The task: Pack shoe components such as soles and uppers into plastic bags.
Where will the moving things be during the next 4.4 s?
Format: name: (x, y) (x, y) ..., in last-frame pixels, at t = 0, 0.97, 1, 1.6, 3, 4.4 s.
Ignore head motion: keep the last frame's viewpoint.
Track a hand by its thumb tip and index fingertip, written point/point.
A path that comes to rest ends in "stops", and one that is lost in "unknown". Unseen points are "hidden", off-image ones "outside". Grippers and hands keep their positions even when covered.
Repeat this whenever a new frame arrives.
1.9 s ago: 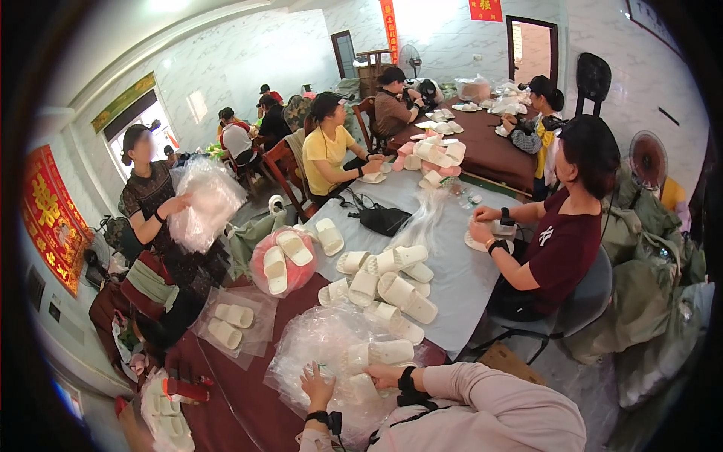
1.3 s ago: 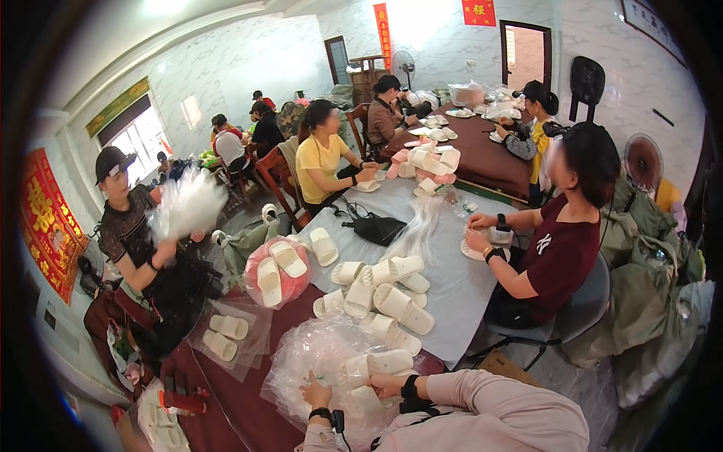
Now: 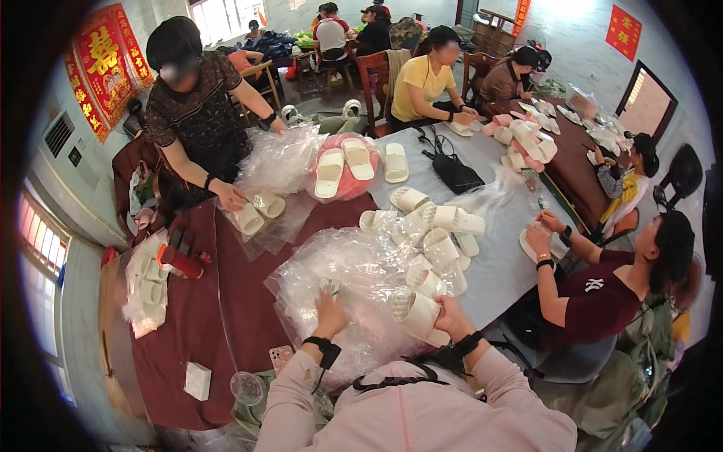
pair of cream slide slippers: (420, 314) (388, 279) (387, 278) (381, 304) (385, 326) (225, 301)
clear plastic bag: (345, 292) (376, 266) (375, 267) (375, 293) (392, 320) (223, 298)
left hand: (347, 314)/(341, 289) (378, 310)/(379, 297) (383, 315)/(384, 301) (359, 311)/(360, 301) (314, 338)/(326, 346) (179, 326)/(187, 320)
right hand: (435, 298)/(424, 297) (404, 280)/(393, 274) (404, 280)/(393, 273) (413, 294)/(413, 289) (464, 282)/(457, 274) (343, 347)/(333, 318)

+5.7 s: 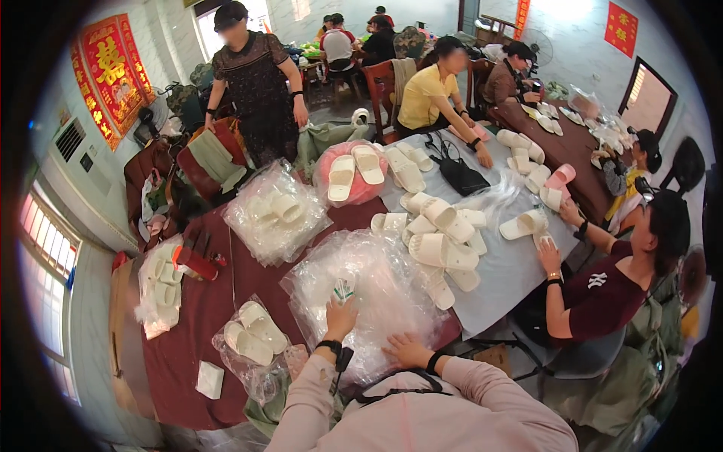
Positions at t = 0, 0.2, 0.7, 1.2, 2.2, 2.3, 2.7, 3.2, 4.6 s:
pair of cream slide slippers: (443, 252) (443, 252) (443, 252) (443, 252) (443, 252) (443, 252) (442, 253) (435, 253) (378, 281)
left hand: (357, 311)/(349, 295) (351, 306)/(346, 294) (314, 297)/(317, 281) (338, 303)/(334, 290) (378, 339)/(360, 324) (378, 343)/(362, 328) (375, 342)/(360, 325) (370, 341)/(354, 335) (385, 311)/(381, 303)
right hand: (392, 366)/(384, 348) (392, 365)/(382, 350) (395, 362)/(384, 345) (414, 357)/(410, 339) (458, 321)/(459, 308) (458, 321)/(460, 310) (462, 267)/(469, 253) (443, 269)/(451, 235) (420, 309)/(415, 293)

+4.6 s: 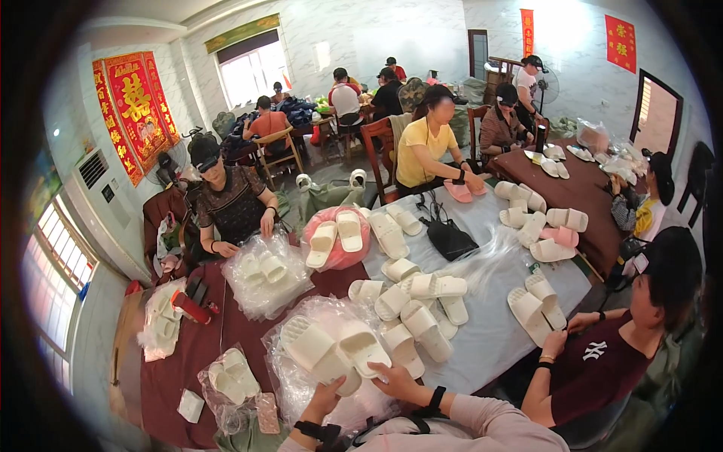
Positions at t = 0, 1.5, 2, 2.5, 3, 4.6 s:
pair of cream slide slippers: (333, 349) (354, 367) (352, 368) (357, 358) (340, 371) (360, 357)
left hand: (342, 376)/(342, 368) (343, 401)/(343, 398) (335, 401)/(339, 403) outside unknown
right hand: (375, 379)/(370, 364) (347, 379)/(341, 366) (349, 384)/(342, 370) (354, 373)/(350, 356) (340, 374)/(343, 350) (358, 370)/(365, 356)

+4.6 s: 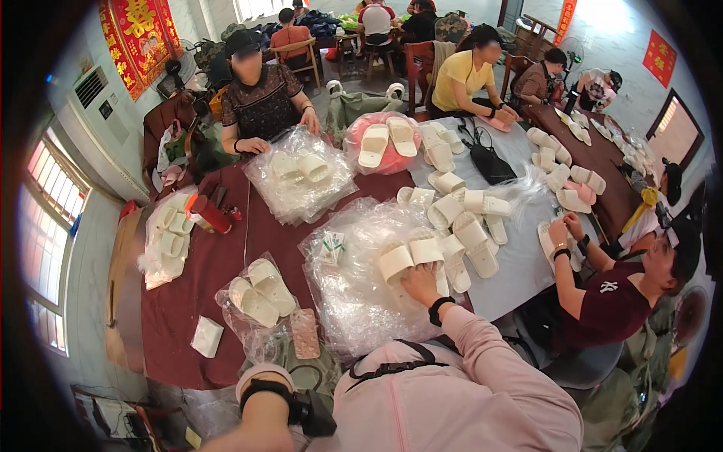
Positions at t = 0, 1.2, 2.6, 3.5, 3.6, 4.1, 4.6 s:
pair of cream slide slippers: (411, 266) (400, 332) (366, 267) (393, 250) (390, 253) (381, 294) (377, 299)
clear plastic bag: (367, 275) (372, 269) (368, 259) (379, 261) (379, 262) (375, 285) (374, 289)
left hand: outside (360, 308)/(363, 296) (401, 318)/(410, 298) (360, 320)/(375, 295) (359, 315)/(373, 296) (349, 292)/(355, 293) (347, 290)/(352, 290)
right hand: (403, 281)/(410, 267) (405, 335)/(399, 332) (364, 295)/(364, 279) (379, 266)/(388, 263) (373, 277)/(380, 273) (368, 310)/(363, 293) (381, 312)/(374, 292)

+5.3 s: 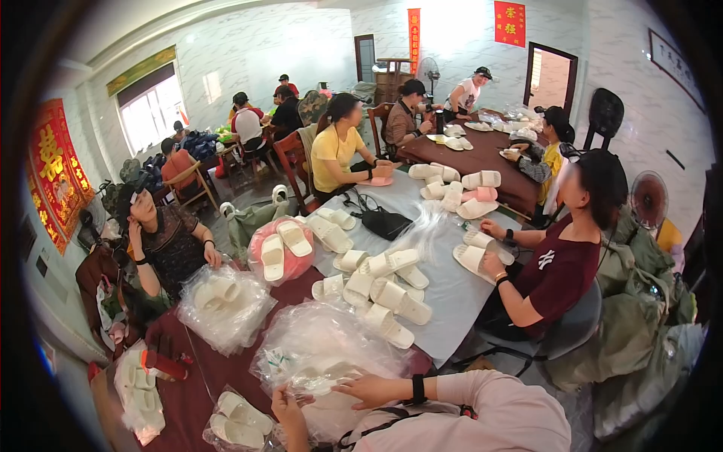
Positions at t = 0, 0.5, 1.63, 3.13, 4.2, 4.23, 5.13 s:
pair of cream slide slippers: (325, 382) (323, 379) (328, 390) (334, 397) (205, 397) (214, 393) (210, 388)
clear plastic bag: (325, 379) (326, 377) (325, 385) (326, 390) (208, 390) (216, 386) (218, 383)
left hand: (288, 389)/(291, 386) (289, 392)/(290, 386) (299, 391)/(302, 392) (314, 404)/(314, 394) (223, 425)/(212, 412) (234, 426)/(220, 412) (358, 414)/(348, 395)

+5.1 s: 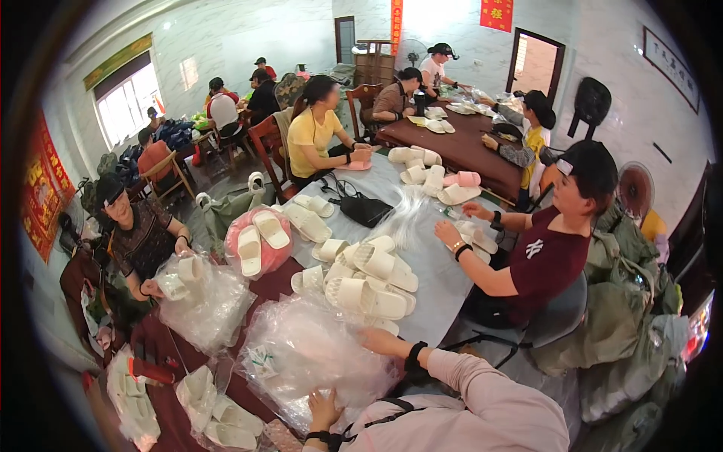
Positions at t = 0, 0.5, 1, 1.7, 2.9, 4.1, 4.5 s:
pair of cream slide slippers: (366, 298) (357, 296) (377, 300) (366, 285) (370, 301) (367, 376) (364, 374)
left hand: (346, 407)/(334, 388) (347, 407)/(335, 388) (342, 392)/(336, 379) (341, 378)/(334, 375) (344, 400)/(328, 388) (328, 392)/(327, 383) (324, 386)/(318, 380)
right hand: (361, 343)/(358, 332) (371, 287)/(381, 279) (396, 284)/(402, 275) (327, 253)/(318, 247) (360, 312)/(367, 304) (365, 366)/(366, 366) (360, 366)/(360, 368)

